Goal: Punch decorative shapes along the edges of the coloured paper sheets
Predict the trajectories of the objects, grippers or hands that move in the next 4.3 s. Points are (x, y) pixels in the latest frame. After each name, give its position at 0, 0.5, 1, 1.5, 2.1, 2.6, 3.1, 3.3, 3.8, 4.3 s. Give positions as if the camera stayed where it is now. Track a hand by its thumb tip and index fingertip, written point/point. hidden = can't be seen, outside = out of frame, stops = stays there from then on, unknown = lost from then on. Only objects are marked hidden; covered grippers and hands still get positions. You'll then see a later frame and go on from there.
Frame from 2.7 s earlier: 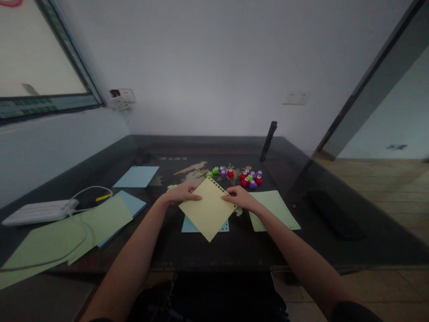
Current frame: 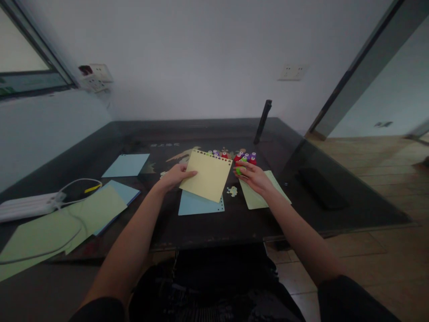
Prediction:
right hand: (239, 169)/(239, 164) (234, 172)/(231, 170) (232, 174)/(232, 171) (232, 175)/(232, 171) (232, 175)/(234, 170) (230, 177)/(232, 172) stops

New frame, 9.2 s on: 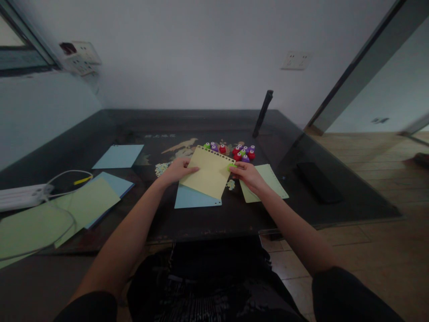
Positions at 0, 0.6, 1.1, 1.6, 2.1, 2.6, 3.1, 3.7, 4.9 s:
right hand: (228, 168)/(229, 167) (228, 168)/(230, 168) (228, 168)/(229, 168) (228, 168)/(230, 167) (229, 168)/(231, 168) (228, 169)/(231, 168) (228, 170)/(230, 168) (228, 171)/(228, 169) (232, 170)/(230, 176)

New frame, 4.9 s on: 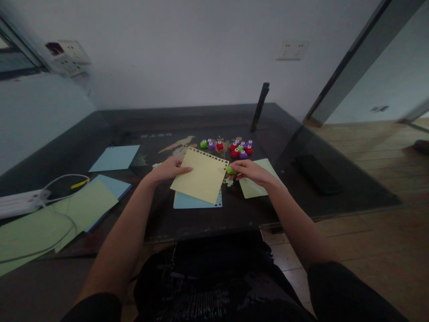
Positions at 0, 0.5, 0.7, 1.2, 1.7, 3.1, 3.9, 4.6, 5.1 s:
yellow paper sheet: (200, 175) (200, 175) (199, 174) (199, 174) (198, 172) (197, 172) (206, 186) (233, 170) (265, 166)
green craft punch: (231, 170) (233, 169) (231, 170) (232, 165) (238, 156) (249, 150) stops
left hand: (193, 170)/(192, 171) (191, 170)/(191, 171) (191, 170)/(192, 169) (191, 169)/(192, 168) (190, 163)/(190, 165) (191, 163)/(192, 163) (202, 174)/(203, 174) (195, 156)/(199, 157) (230, 174)/(233, 172)
right hand: (229, 166)/(227, 172) (230, 163)/(231, 172) (227, 172)/(228, 171) (229, 167)/(228, 166) (234, 161)/(233, 152) (248, 153)/(250, 149) (221, 171)/(220, 169) (243, 160)/(245, 158) (276, 163)/(277, 161)

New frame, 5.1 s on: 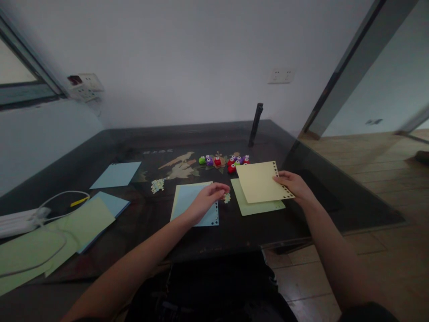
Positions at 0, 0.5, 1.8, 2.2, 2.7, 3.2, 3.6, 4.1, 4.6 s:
yellow paper sheet: (261, 182) (258, 191) stops
blue perforated paper sheet: (190, 201) (190, 201) (190, 201) (190, 201) (189, 208) (187, 208) (191, 201) (194, 190) (192, 186)
left hand: (226, 191)/(229, 189) (240, 196)/(240, 189) (213, 186)/(216, 174) (196, 195)/(193, 185) (196, 200)/(193, 184) unknown
right hand: (272, 179)/(273, 176) (267, 184)/(268, 180) (259, 178)/(258, 178) (212, 190)/(216, 184) (212, 192)/(216, 185) (210, 189)/(212, 183) (211, 182)/(214, 180) (216, 170)/(221, 172) (211, 179)/(211, 176)

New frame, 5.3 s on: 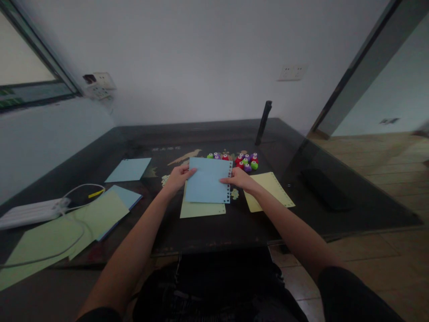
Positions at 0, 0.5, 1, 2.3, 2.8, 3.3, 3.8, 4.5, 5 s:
blue perforated paper sheet: (208, 180) (215, 169) (218, 167) (260, 149) (260, 149) (258, 151) (257, 152) (257, 151) (254, 152)
red craft punch: (225, 157) hidden hidden (225, 160) (220, 162) (216, 167) (216, 167) (218, 167) (224, 171)
purple craft punch: (217, 156) (217, 156) (217, 156) (217, 156) (217, 156) (217, 156) (216, 164) stops
right hand: (220, 182)/(221, 180) (225, 173)/(225, 170) (228, 169)/(228, 168) (264, 159)/(265, 156) (264, 159)/(266, 157) (262, 160)/(263, 158) (262, 161)/(263, 158) (262, 161)/(263, 158) (256, 163)/(257, 162)

